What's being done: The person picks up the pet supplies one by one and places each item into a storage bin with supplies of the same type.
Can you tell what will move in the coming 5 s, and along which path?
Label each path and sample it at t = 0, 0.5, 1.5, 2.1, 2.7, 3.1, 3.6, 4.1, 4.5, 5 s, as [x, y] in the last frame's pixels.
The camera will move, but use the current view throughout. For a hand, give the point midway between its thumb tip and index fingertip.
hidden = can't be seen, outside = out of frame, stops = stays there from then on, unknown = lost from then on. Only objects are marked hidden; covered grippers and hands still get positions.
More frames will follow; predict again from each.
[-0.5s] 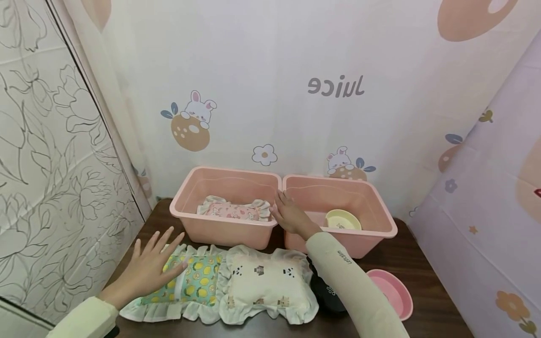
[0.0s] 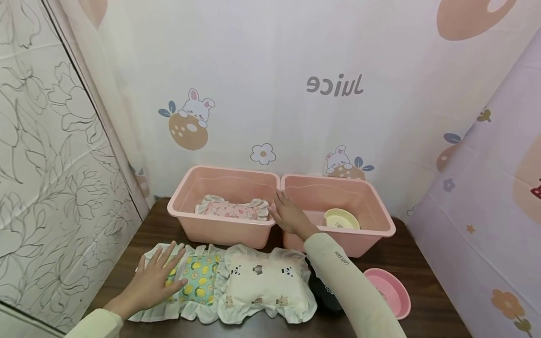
green lemon-print ruffled pillow: [181, 279] [181, 279] [183, 277] [177, 280] [170, 269] [165, 262] [171, 241] [189, 204] [201, 191] [215, 178]
left hand: [194, 266] [195, 277] [196, 280] [188, 279] [181, 269] [178, 262] [185, 240] [200, 205] [211, 191] [226, 180]

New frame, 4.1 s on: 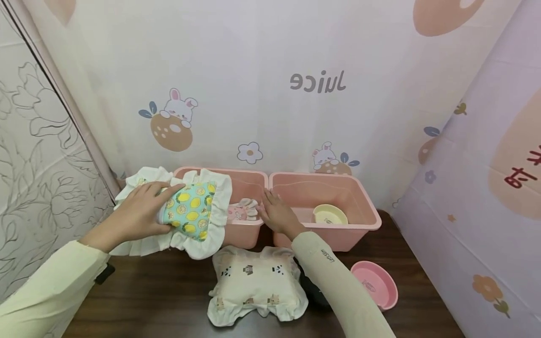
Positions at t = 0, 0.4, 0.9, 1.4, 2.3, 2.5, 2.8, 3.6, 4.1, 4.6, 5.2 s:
green lemon-print ruffled pillow: [171, 207] [183, 194] [198, 180] [205, 178] [216, 196] [216, 198] [217, 200] [220, 204] stops
left hand: [185, 207] [195, 193] [211, 181] [218, 180] [230, 198] [230, 200] [231, 202] [232, 206] stops

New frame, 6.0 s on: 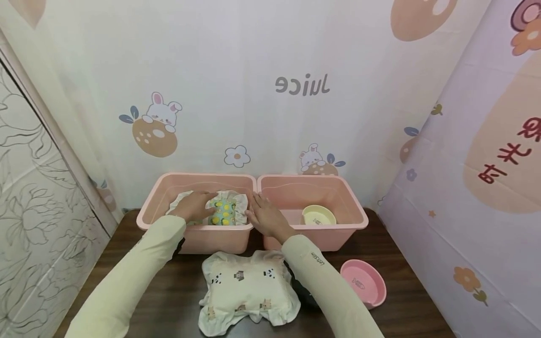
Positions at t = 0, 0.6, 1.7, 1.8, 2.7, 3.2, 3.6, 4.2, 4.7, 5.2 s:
cream bear-print ruffled pillow: [249, 292] [249, 292] [249, 292] [249, 292] [247, 290] [246, 289] [246, 289] [242, 289] [231, 291] [220, 291]
left hand: [224, 203] [229, 212] [248, 271] [250, 275] unknown

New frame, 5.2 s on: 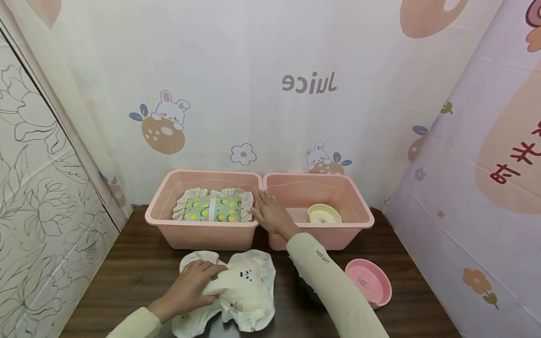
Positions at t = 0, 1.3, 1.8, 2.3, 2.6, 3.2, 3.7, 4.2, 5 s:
cream bear-print ruffled pillow: [225, 286] [197, 262] [192, 250] [191, 227] [193, 212] [204, 192] [209, 192] [211, 197] [213, 202]
left hand: [229, 284] [197, 260] [192, 247] [191, 224] [193, 210] [205, 190] [210, 189] [215, 195] [220, 203]

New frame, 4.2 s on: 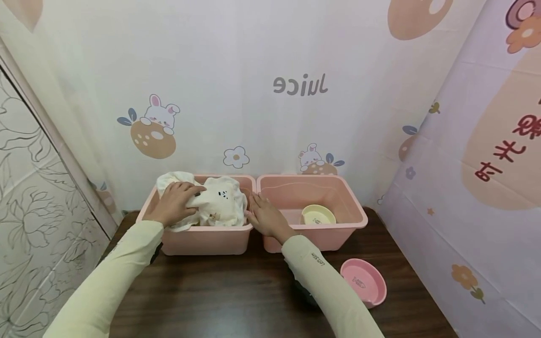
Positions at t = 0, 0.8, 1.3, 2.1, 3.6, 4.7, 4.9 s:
left hand: [208, 199] [214, 207] [214, 207] [213, 208] [212, 207] [249, 203] [258, 205]

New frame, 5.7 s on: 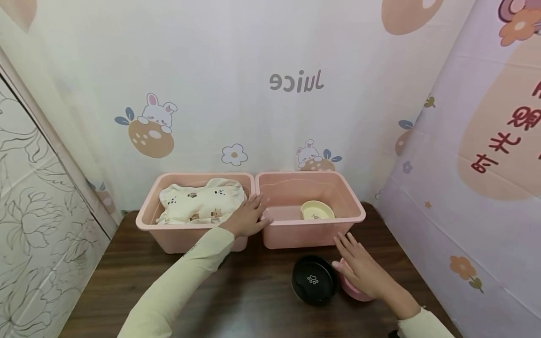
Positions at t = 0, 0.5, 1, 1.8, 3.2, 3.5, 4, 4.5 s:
black paw-print pet bowl: [314, 280] [314, 280] [314, 280] [311, 275] [307, 275] [308, 269] [312, 244] [311, 217]
right hand: [342, 251] [331, 276] [315, 292] [309, 293] [309, 295] [310, 292] [317, 270] [319, 238]

